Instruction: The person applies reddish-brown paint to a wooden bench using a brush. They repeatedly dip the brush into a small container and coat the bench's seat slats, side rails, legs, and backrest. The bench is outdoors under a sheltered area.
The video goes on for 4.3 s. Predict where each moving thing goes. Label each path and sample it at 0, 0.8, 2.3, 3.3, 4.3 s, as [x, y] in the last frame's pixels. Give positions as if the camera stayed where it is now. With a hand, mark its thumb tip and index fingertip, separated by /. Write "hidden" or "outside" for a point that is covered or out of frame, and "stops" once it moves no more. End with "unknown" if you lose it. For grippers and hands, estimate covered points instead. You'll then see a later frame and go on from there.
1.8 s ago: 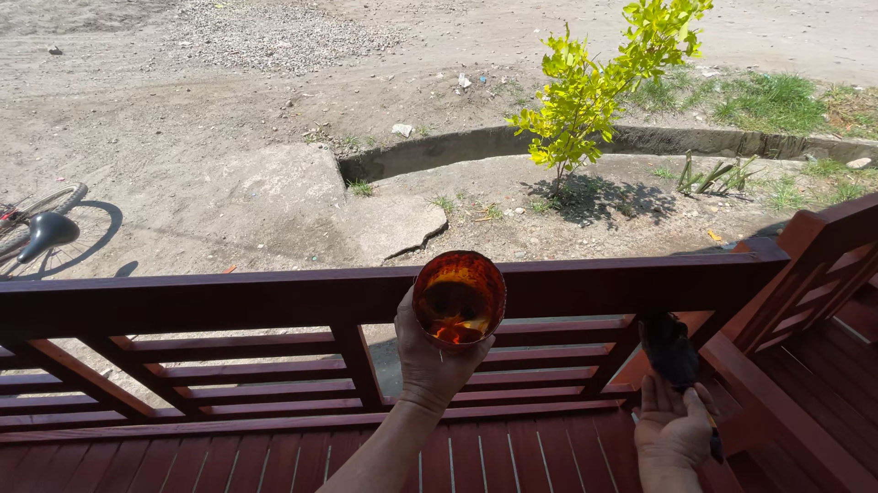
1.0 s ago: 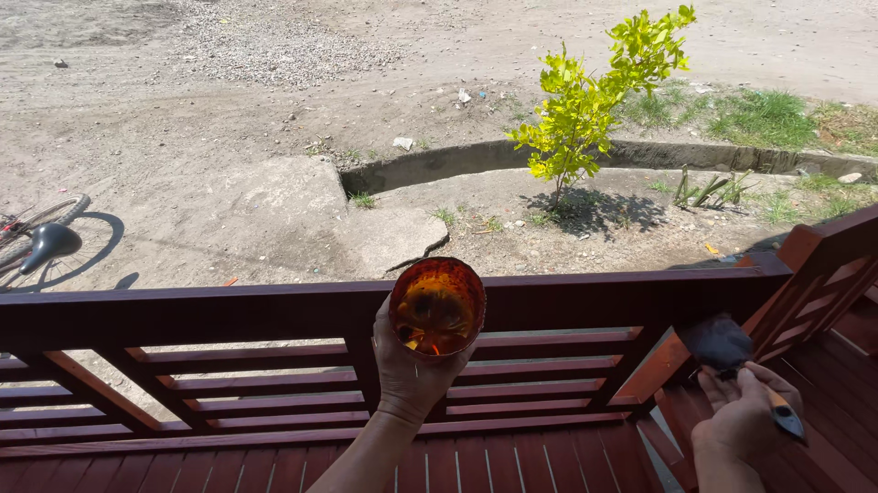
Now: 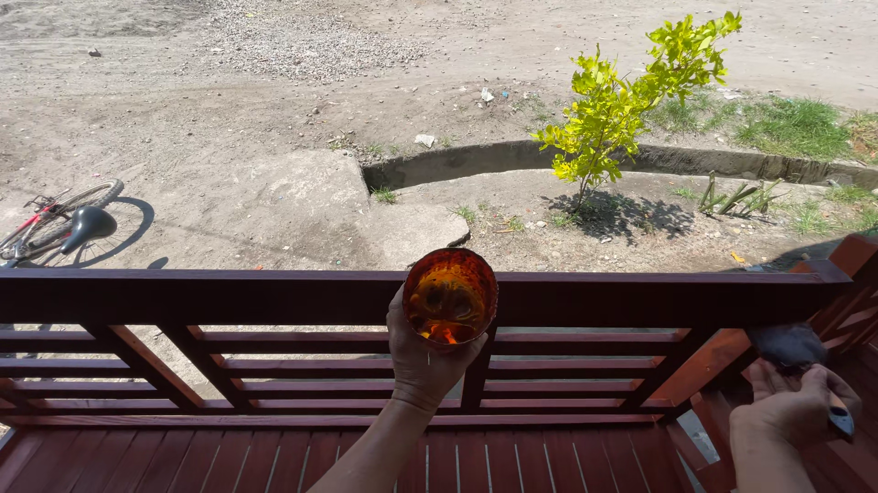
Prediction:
small round paint container: [450, 297] [386, 305] [174, 315] outside outside
paintbrush with orange and black handle: [807, 373] [514, 377] [383, 257] outside outside
left hand: [483, 333]/[420, 282] [424, 343]/[349, 296] [222, 349]/[126, 310] outside outside
right hand: [824, 379]/[822, 375] [516, 392]/[506, 386] [370, 259]/[375, 256] outside outside

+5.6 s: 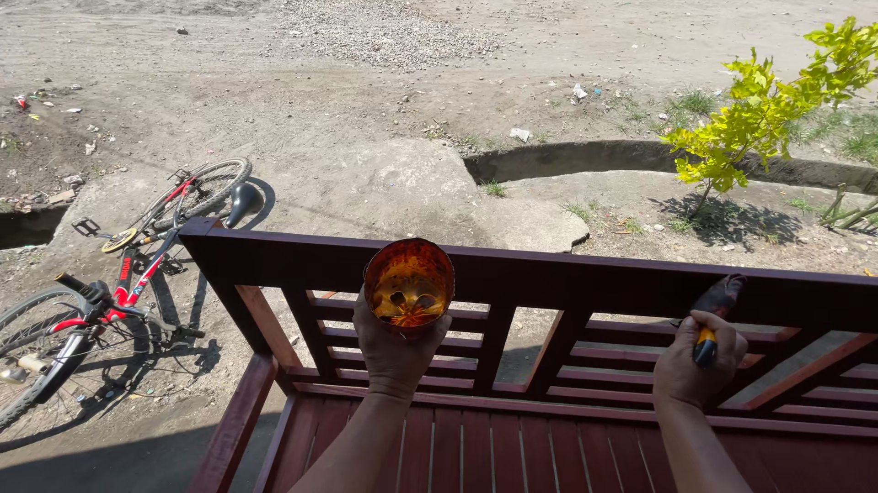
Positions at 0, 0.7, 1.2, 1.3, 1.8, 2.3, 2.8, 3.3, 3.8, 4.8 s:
small round paint container: [409, 283] [187, 282] [335, 263] [369, 264] [416, 273] [244, 244] [200, 238] [542, 251] [825, 270] outside
paintbrush with orange and black handle: [711, 320] [249, 356] [479, 328] [543, 333] [752, 331] [371, 296] [311, 285] [628, 307] outside outside
left hand: [448, 321]/[380, 277] [238, 314]/[154, 286] [376, 299]/[308, 256] [409, 299]/[338, 258] [452, 307]/[389, 267] [298, 282]/[216, 242] [263, 274]/[177, 235] [586, 291]/[520, 241] [867, 330]/[791, 261] outside
right hand: [689, 320]/[693, 320] [237, 339]/[235, 327] [473, 334]/[474, 327] [535, 336]/[538, 328] [735, 325]/[743, 326] [343, 304]/[349, 300] [302, 292]/[301, 285] [626, 315]/[629, 308] outside outside

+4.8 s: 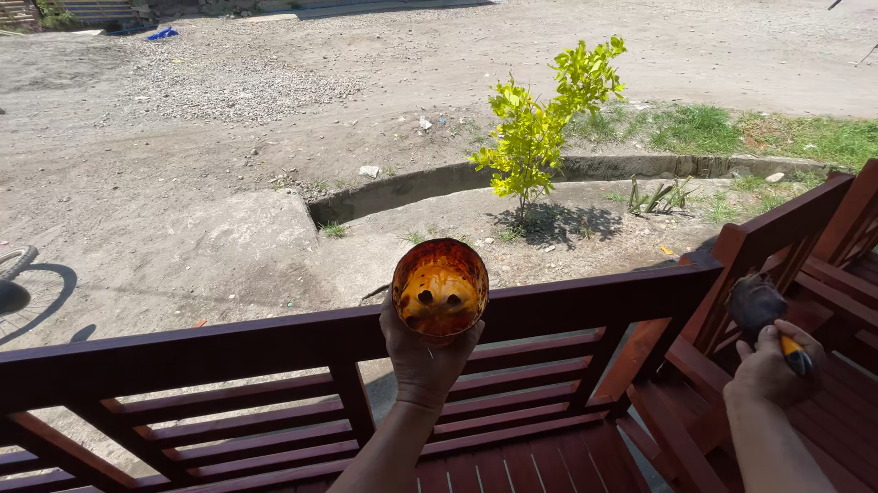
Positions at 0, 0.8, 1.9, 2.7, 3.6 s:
small round paint container: [439, 289] [181, 342] [374, 322] [540, 283] [604, 301]
paintbrush with orange and black handle: [772, 326] [334, 378] [505, 348] [688, 318] [659, 269]
left hand: [481, 325]/[409, 283] [238, 374]/[147, 345] [427, 349]/[339, 327] [581, 308]/[511, 279] [643, 323]/[574, 307]
right hand: [761, 322]/[768, 320] [300, 384]/[313, 372] [499, 356]/[498, 350] [689, 329]/[686, 320] [663, 271]/[659, 269]

